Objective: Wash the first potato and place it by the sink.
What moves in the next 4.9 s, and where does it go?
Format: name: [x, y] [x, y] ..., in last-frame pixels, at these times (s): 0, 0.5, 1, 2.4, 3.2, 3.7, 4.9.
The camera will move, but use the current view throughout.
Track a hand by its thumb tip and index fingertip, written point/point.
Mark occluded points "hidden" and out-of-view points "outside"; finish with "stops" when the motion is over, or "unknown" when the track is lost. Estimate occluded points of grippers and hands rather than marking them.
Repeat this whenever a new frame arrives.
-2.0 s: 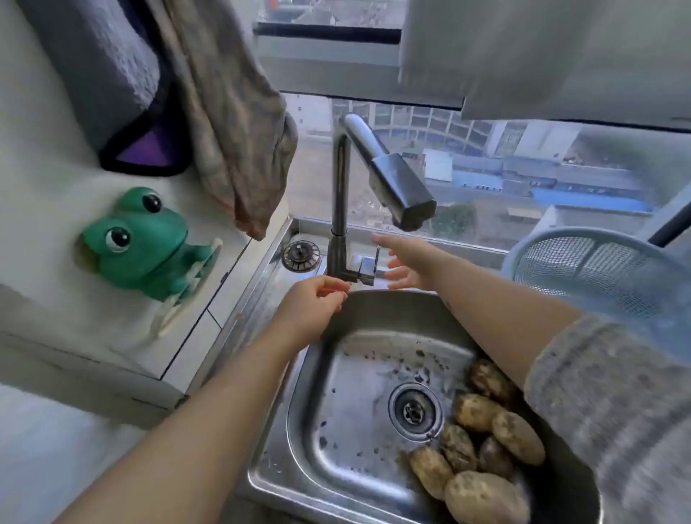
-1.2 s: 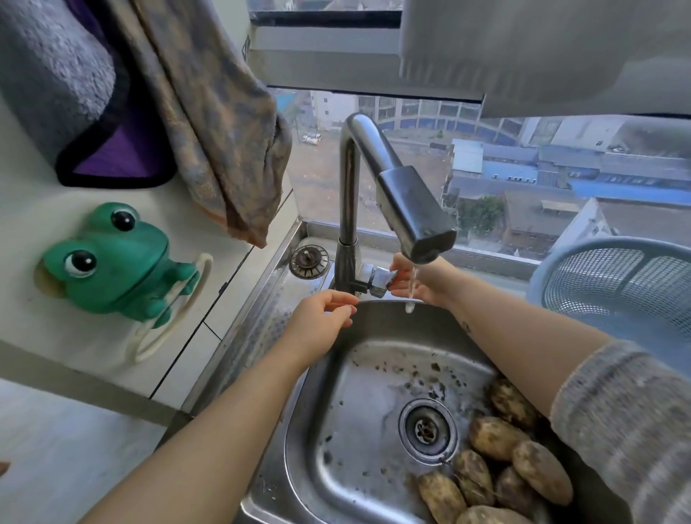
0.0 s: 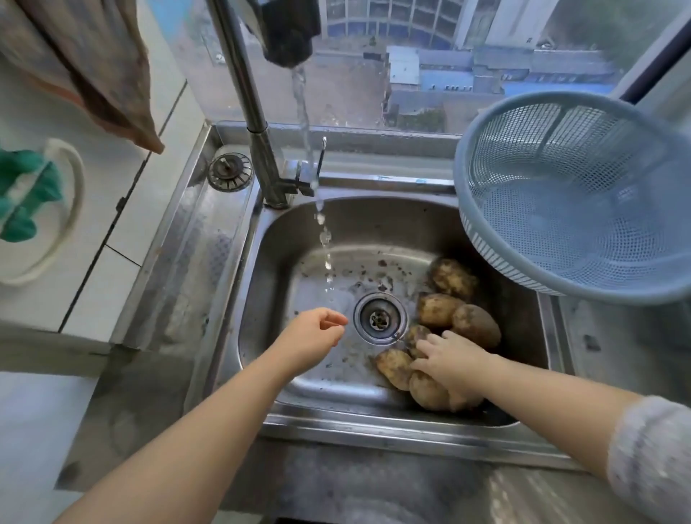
large oval potato: [443, 390] [443, 389] [428, 360] [306, 277] [319, 279] [306, 288] [305, 295]
left hand: [341, 324]/[349, 320] [343, 320]/[350, 317] [361, 313]/[370, 309] [318, 266]/[312, 254] [299, 251]/[328, 270] [287, 257]/[329, 289] [294, 264]/[334, 299]
right hand: [443, 384]/[416, 358] [439, 382]/[429, 355] [428, 393]/[422, 341] [315, 211]/[311, 238] [308, 229]/[318, 211] [311, 229]/[292, 225] [322, 246]/[307, 243]

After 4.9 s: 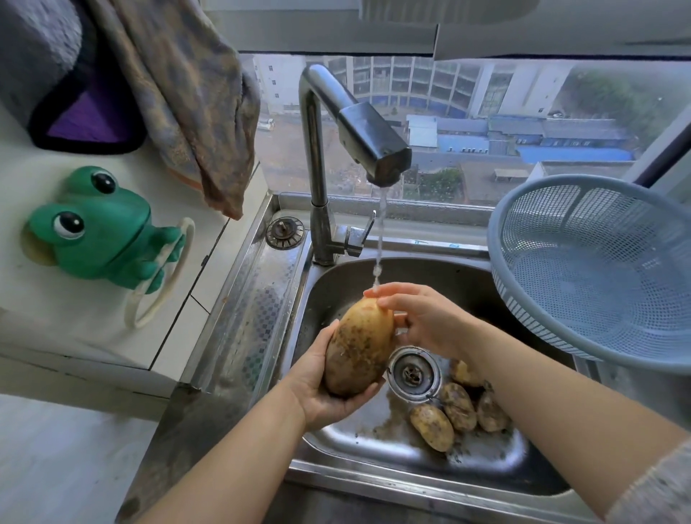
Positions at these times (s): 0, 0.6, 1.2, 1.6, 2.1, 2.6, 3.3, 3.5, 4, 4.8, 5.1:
large oval potato: [358, 347] [355, 347] [348, 340] [347, 343] [348, 346] [347, 346] [351, 342] [343, 337] [350, 325] [373, 316] [364, 331]
left hand: [347, 318]/[380, 352] [343, 318]/[372, 352] [330, 312]/[352, 337] [328, 314]/[349, 336] [330, 318]/[351, 343] [334, 315]/[343, 335] [335, 312]/[366, 347] [326, 308]/[358, 341] [336, 296]/[356, 321] [377, 293]/[373, 293] [374, 294]/[387, 326]
right hand: [374, 303]/[361, 300] [369, 289]/[358, 302] [371, 299]/[366, 296] [373, 299]/[366, 297] [379, 305]/[369, 301] [379, 309]/[379, 311] [377, 295]/[376, 295] [385, 293]/[386, 298] [364, 272]/[357, 262] [402, 263]/[376, 268] [375, 291]/[391, 273]

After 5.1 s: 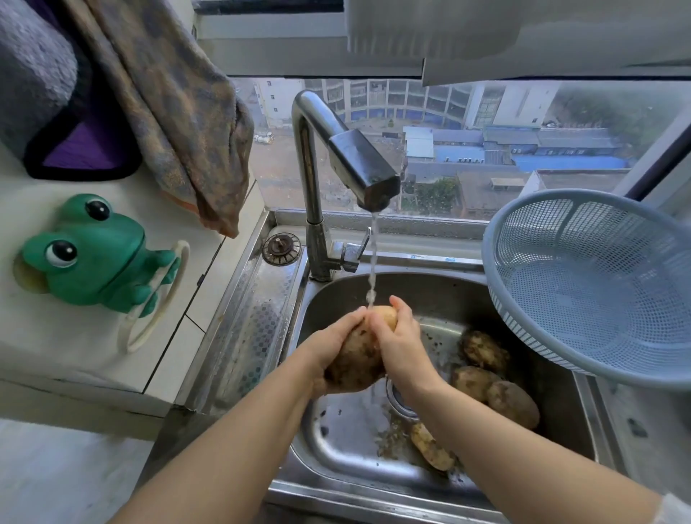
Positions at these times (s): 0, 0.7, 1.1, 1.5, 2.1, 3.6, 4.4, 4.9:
large oval potato: [361, 349] [362, 347] [360, 346] [360, 345] [362, 363] [360, 358] [359, 360] [365, 359]
left hand: [370, 312]/[384, 344] [366, 310]/[371, 323] [348, 316]/[365, 336] [347, 327]/[377, 343] [357, 332]/[369, 347] [351, 322]/[360, 329] [348, 329]/[367, 354] [356, 326]/[362, 333]
right hand: [370, 309]/[386, 290] [379, 303]/[382, 294] [368, 297]/[364, 302] [365, 300]/[366, 293] [357, 327]/[367, 310] [358, 301]/[345, 313] [370, 304]/[351, 312] [376, 303]/[358, 312]

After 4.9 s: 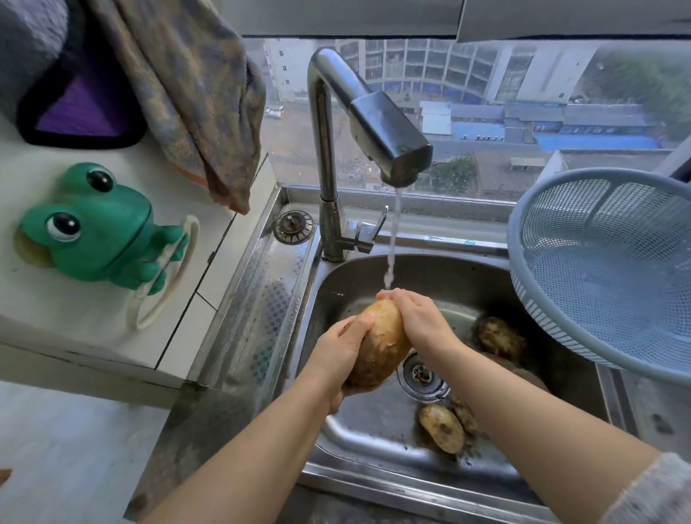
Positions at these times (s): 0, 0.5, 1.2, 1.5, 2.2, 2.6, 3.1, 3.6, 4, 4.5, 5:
large oval potato: [379, 344] [371, 338] [368, 342] [378, 338] [372, 334] [376, 336] [383, 320] [390, 326] [410, 340] [390, 339] [387, 338]
left hand: [370, 309]/[376, 317] [374, 312]/[357, 302] [379, 322]/[361, 302] [394, 341]/[369, 298] [356, 298]/[388, 330] [377, 308]/[369, 305] [369, 282]/[382, 290] [373, 299]/[383, 302] [369, 290]/[383, 295] [390, 300]/[368, 293] [388, 289]/[403, 312]
right hand: [392, 286]/[372, 295] [392, 284]/[372, 291] [366, 297]/[369, 303] [391, 296]/[382, 307] [373, 281]/[369, 287] [399, 288]/[382, 302] [382, 357]/[381, 296] [382, 357]/[389, 305] [369, 351]/[365, 322] [398, 288]/[385, 309] [373, 304]/[387, 276]

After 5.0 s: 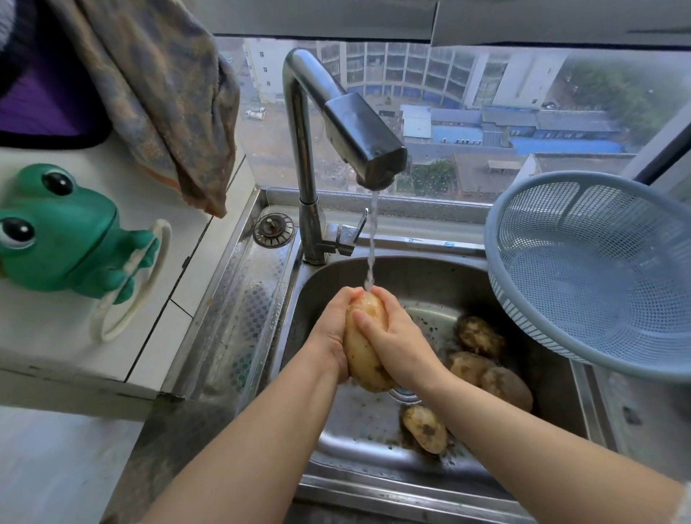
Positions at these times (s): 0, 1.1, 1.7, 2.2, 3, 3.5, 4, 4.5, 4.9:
large oval potato: [369, 341] [369, 355] [377, 357] [367, 343] [377, 344] [372, 338] [384, 332] [382, 330] [382, 337]
left hand: [369, 291]/[385, 314] [362, 302]/[374, 316] [389, 318]/[352, 300] [337, 301]/[357, 306] [339, 299]/[358, 303] [353, 282]/[359, 296] [361, 275]/[367, 275] [338, 276]/[365, 283] [381, 293]/[365, 282]
right hand: [355, 308]/[368, 279] [376, 302]/[357, 304] [369, 306]/[356, 323] [340, 308]/[352, 281] [354, 296]/[355, 287] [352, 310]/[369, 280] [368, 307]/[379, 311] [359, 341]/[374, 296] [379, 299]/[372, 311]

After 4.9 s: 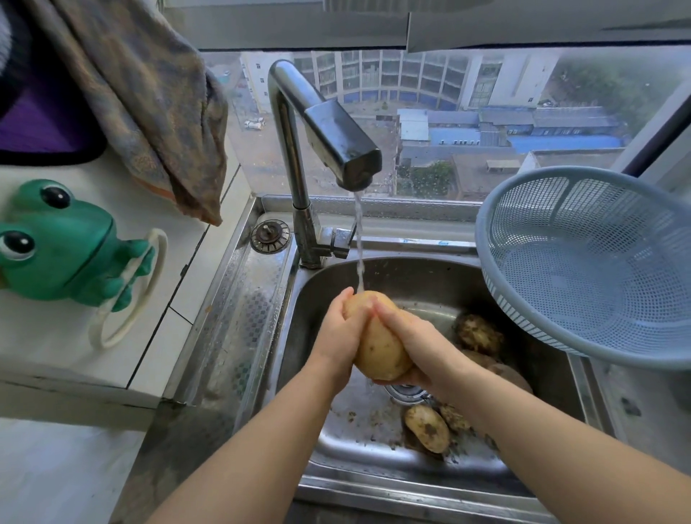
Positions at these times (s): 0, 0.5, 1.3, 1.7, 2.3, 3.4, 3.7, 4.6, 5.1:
large oval potato: [377, 336] [370, 337] [377, 329] [369, 320] [376, 296] [373, 338] [400, 342] [368, 344] [356, 339]
left hand: [374, 293]/[359, 283] [378, 295]/[344, 289] [367, 296]/[341, 280] [355, 284]/[358, 277] [336, 283]/[362, 297] [355, 297]/[372, 317] [393, 287]/[402, 301] [376, 299]/[357, 301] [339, 275]/[361, 294]
right hand: [372, 299]/[367, 311] [378, 295]/[367, 315] [368, 289]/[359, 316] [366, 285]/[366, 303] [358, 280]/[409, 254] [365, 286]/[361, 309] [385, 280]/[386, 309] [379, 286]/[364, 303] [346, 286]/[352, 271]

